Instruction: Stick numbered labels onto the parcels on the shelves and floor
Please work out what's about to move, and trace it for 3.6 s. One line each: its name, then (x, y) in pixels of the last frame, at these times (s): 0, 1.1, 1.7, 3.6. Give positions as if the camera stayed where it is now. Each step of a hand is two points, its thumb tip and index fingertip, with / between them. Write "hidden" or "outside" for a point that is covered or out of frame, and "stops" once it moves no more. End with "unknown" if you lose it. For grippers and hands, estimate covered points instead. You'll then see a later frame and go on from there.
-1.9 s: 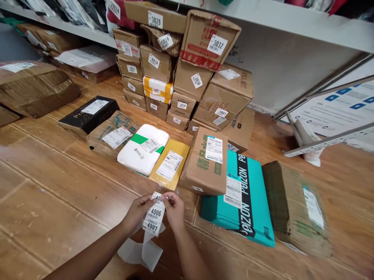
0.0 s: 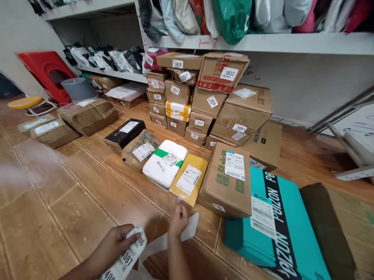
strip of numbered labels: (126, 260) (147, 200) (137, 204) (141, 219)
white label 4006: (139, 240) (155, 186) hidden hidden
white label 4007: (127, 259) (144, 193) (136, 189) (129, 167)
left hand: (141, 232)/(136, 243) (151, 191)/(145, 196) (139, 185)/(140, 194) (141, 192)/(141, 193)

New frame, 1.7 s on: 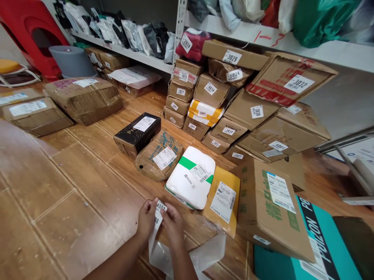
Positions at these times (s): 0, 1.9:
strip of numbered labels: (157, 222) (163, 242)
white label 4007: (161, 208) (148, 176)
left hand: (158, 198)/(157, 208) (166, 211)/(163, 211)
right hand: (162, 209)/(161, 203) (165, 231)/(159, 234)

